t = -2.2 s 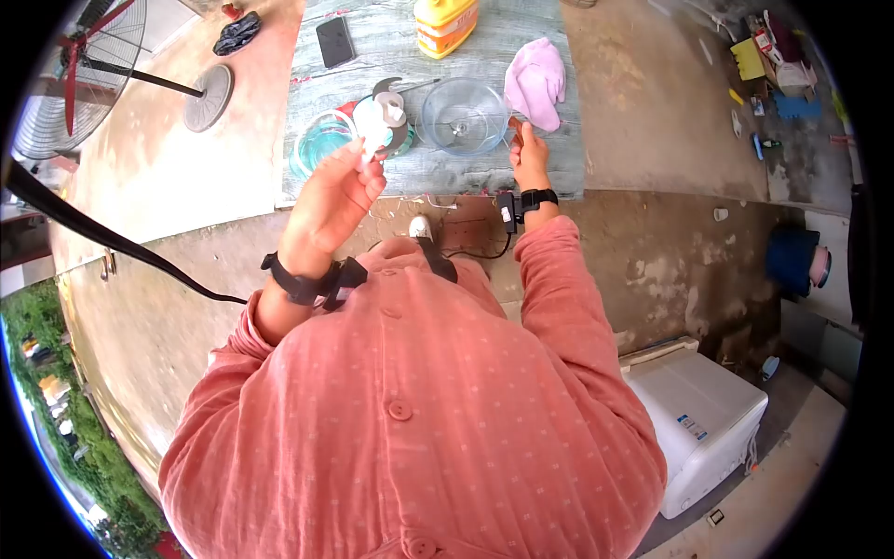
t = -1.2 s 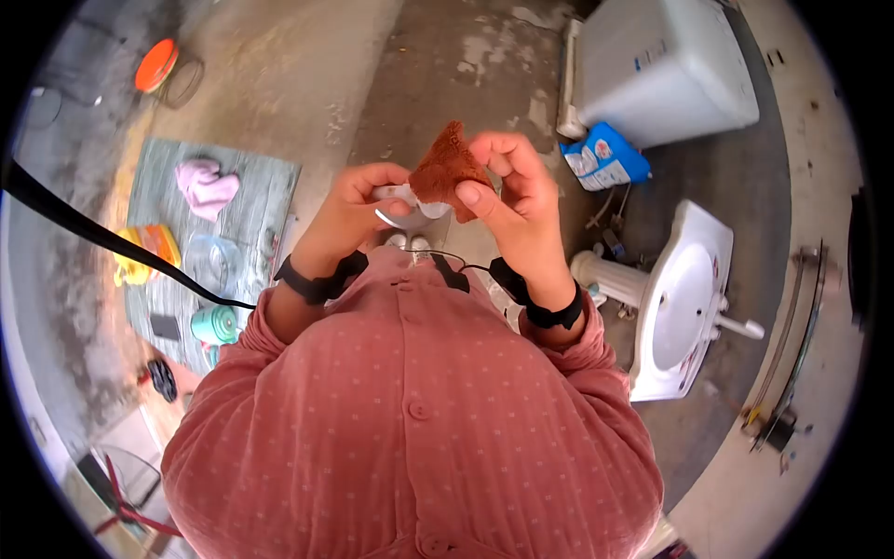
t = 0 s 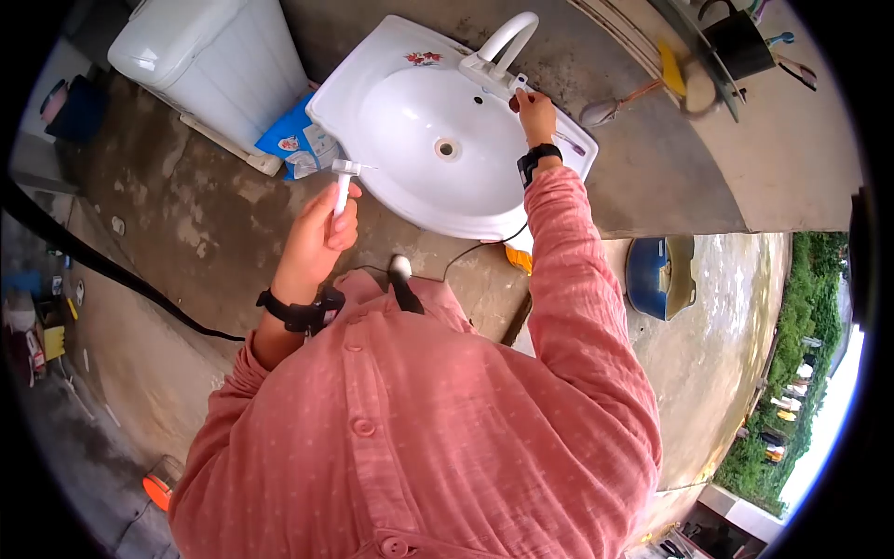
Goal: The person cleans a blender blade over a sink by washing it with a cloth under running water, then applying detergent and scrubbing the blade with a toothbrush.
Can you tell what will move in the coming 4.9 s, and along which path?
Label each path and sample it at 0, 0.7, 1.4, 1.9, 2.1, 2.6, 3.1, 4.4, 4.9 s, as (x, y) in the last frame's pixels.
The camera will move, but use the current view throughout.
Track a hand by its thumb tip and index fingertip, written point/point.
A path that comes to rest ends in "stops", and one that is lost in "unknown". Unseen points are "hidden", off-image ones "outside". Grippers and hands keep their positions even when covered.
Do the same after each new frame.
white blender blade with curved metal knives: (344, 177) (373, 62) (433, 79) (466, 102) (461, 108) (453, 93) (454, 99) (456, 83) (455, 85)
brown scouring cloth: (517, 102) (498, 110) (465, 109) (485, 132) (499, 120) (462, 106) (471, 110) (476, 99) (468, 103)
left hand: (337, 192)/(360, 193) (367, 63)/(382, 74) (427, 82)/(433, 90) (459, 106)/(456, 108) (453, 105)/(451, 106) (456, 92)/(456, 93) (456, 102)/(459, 103) (456, 82)/(452, 79) (459, 90)/(458, 85)
right hand: (519, 92)/(521, 103) (502, 104)/(501, 102) (471, 98)/(464, 94) (507, 123)/(497, 119) (503, 119)/(507, 115) (473, 97)/(468, 98) (471, 102)/(464, 111) (497, 106)/(481, 96) (470, 99)/(466, 103)

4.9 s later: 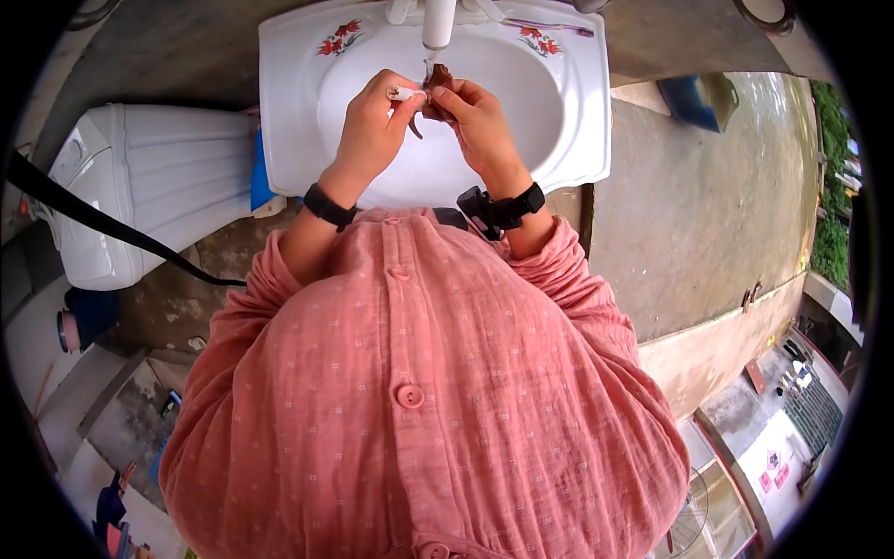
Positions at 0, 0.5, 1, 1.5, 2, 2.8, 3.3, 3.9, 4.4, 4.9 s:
white blender blade with curved metal knives: (412, 95) (422, 108) (411, 106) (399, 98) (381, 94) (365, 81) (378, 84) (371, 76) (373, 71) (366, 61)
brown scouring cloth: (439, 92) (442, 88) (439, 91) (486, 32) (452, 91) (431, 101) (425, 117) (408, 133) (400, 155) (406, 112)
left hand: (421, 98)/(415, 92) (428, 112)/(425, 101) (416, 108)/(409, 99) (385, 108)/(379, 97) (361, 115)/(349, 104) (354, 102)/(375, 85) (374, 109)/(389, 91) (374, 114)/(362, 93) (373, 108)/(364, 89) (356, 97)/(372, 82)
right hand: (438, 88)/(435, 92) (436, 81)/(445, 98) (439, 75)/(433, 84) (489, 32)/(487, 21) (458, 84)/(452, 66) (449, 83)/(451, 76) (404, 112)/(424, 90) (388, 134)/(380, 95) (390, 133)/(375, 90) (401, 124)/(423, 85)

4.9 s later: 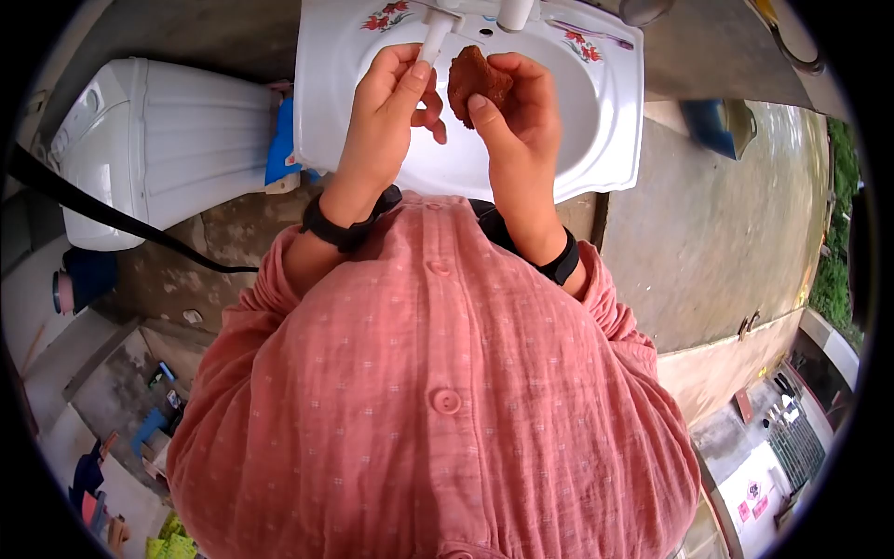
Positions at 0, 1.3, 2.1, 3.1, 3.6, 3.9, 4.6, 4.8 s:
white blender blade with curved metal knives: (437, 31) (448, 56) (450, 71) (468, 125) (444, 70) (471, 105) (495, 107) (486, 119)
brown scouring cloth: (476, 85) (518, 92) (496, 113) (545, 140) (538, 118) (568, 121) (565, 162) (544, 166)
left hand: (424, 63)/(438, 54) (435, 90)/(424, 65) (443, 94)/(442, 68) (456, 132)/(447, 129) (431, 87)/(435, 69) (455, 112)/(464, 89) (424, 121)/(447, 77) (447, 121)/(460, 94)
right hand: (471, 96)/(496, 63) (511, 95)/(528, 72) (479, 110)/(470, 81) (503, 143)/(481, 107) (505, 115)/(503, 90) (558, 87)/(542, 67) (510, 117)/(520, 116) (501, 127)/(512, 125)

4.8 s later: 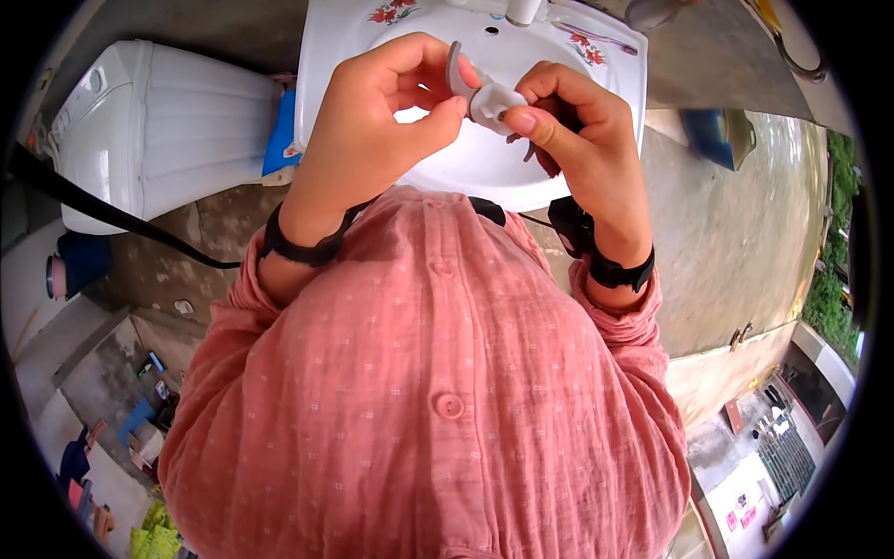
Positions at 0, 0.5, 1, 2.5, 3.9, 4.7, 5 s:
white blender blade with curved metal knives: (492, 105) (481, 105) (484, 99) (459, 83) (602, 341) (523, 299) (423, 140)
brown scouring cloth: (555, 131) (549, 132) (545, 128) (573, 102) (610, 83) stops
purple and white toothbrush: (596, 38) (596, 38) (596, 38) (596, 38) (580, 415) (557, 365) (449, 182)
left hand: (453, 105)/(467, 79) (452, 106)/(451, 95) (457, 105)/(462, 86) (459, 104)/(466, 99) (604, 353)/(592, 352) (548, 307)/(552, 303) (459, 152)/(472, 150)
right hand: (507, 113)/(517, 112) (495, 133)/(517, 116) (499, 113)/(510, 112) (582, 87)/(580, 83) (571, 417)/(572, 406) (555, 374)/(554, 365) (477, 187)/(471, 198)

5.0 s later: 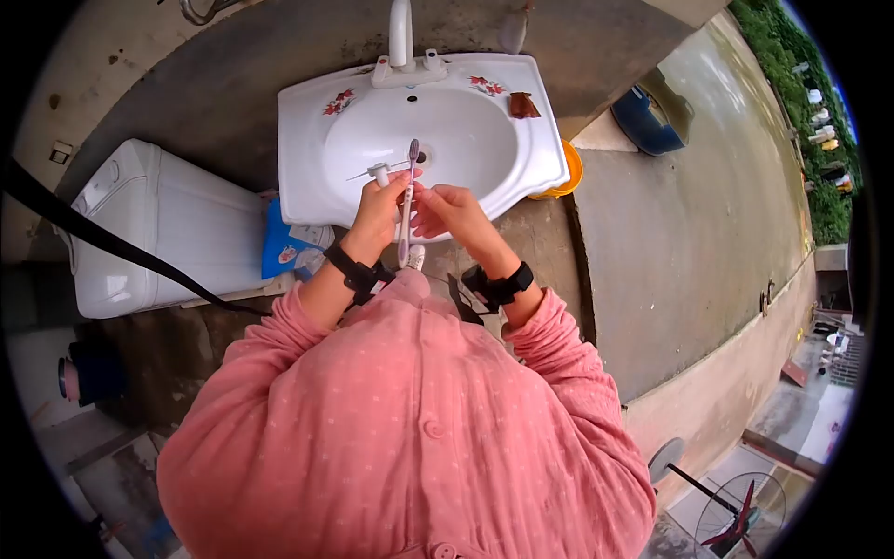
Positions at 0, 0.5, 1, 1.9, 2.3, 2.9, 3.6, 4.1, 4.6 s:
white blender blade with curved metal knives: (380, 175) (353, 136) (359, 137) (362, 145) (365, 143) (354, 146) (402, 155) (586, 366) (605, 459)
purple and white toothbrush: (408, 203) (374, 146) (380, 147) (379, 152) (380, 152) (372, 148) (427, 169) (589, 410) (596, 493)
white tap handle with blue dot: (434, 63) (436, 69) (443, 79) stops
left hand: (407, 175)/(419, 175) (377, 131)/(389, 135) (384, 136)/(392, 141) (388, 147)/(393, 149) (390, 147)/(395, 149) (379, 148)/(385, 150) (422, 167)/(425, 160) (585, 381)/(589, 373) (601, 467)/(604, 459)
right hand: (426, 192)/(426, 206) (429, 74)/(438, 66) (403, 124)/(398, 114) (397, 119)/(395, 128) (399, 117)/(399, 129) (431, 99)/(422, 88) (494, 149)/(496, 124) (560, 504)/(565, 504) outside

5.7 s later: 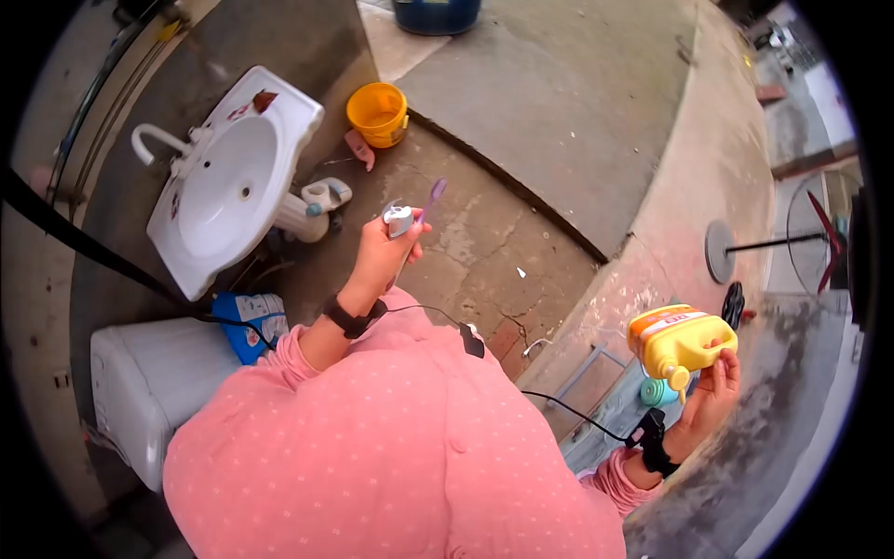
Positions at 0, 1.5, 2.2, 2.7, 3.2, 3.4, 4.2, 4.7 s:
white blender blade with curved metal knives: (398, 219) (226, 74) (221, 48) (224, 47) (221, 84) (209, 104) (177, 163) (175, 162)
purple and white toothbrush: (422, 217) (245, 68) (284, 43) (279, 50) (272, 57) (244, 66) (180, 165) (181, 167)
yellow detergent pump bottle: (680, 342) (259, 55) stops
left hand: (423, 224)/(425, 212) (247, 59)/(251, 59) (239, 36)/(239, 45) (244, 38)/(237, 47) (220, 86)/(224, 86) (209, 107)/(210, 107) (176, 175)/(173, 174) (174, 174)/(171, 176)
right hand: (707, 356)/(710, 345) (260, 38)/(257, 44) (276, 35)/(270, 44) unknown

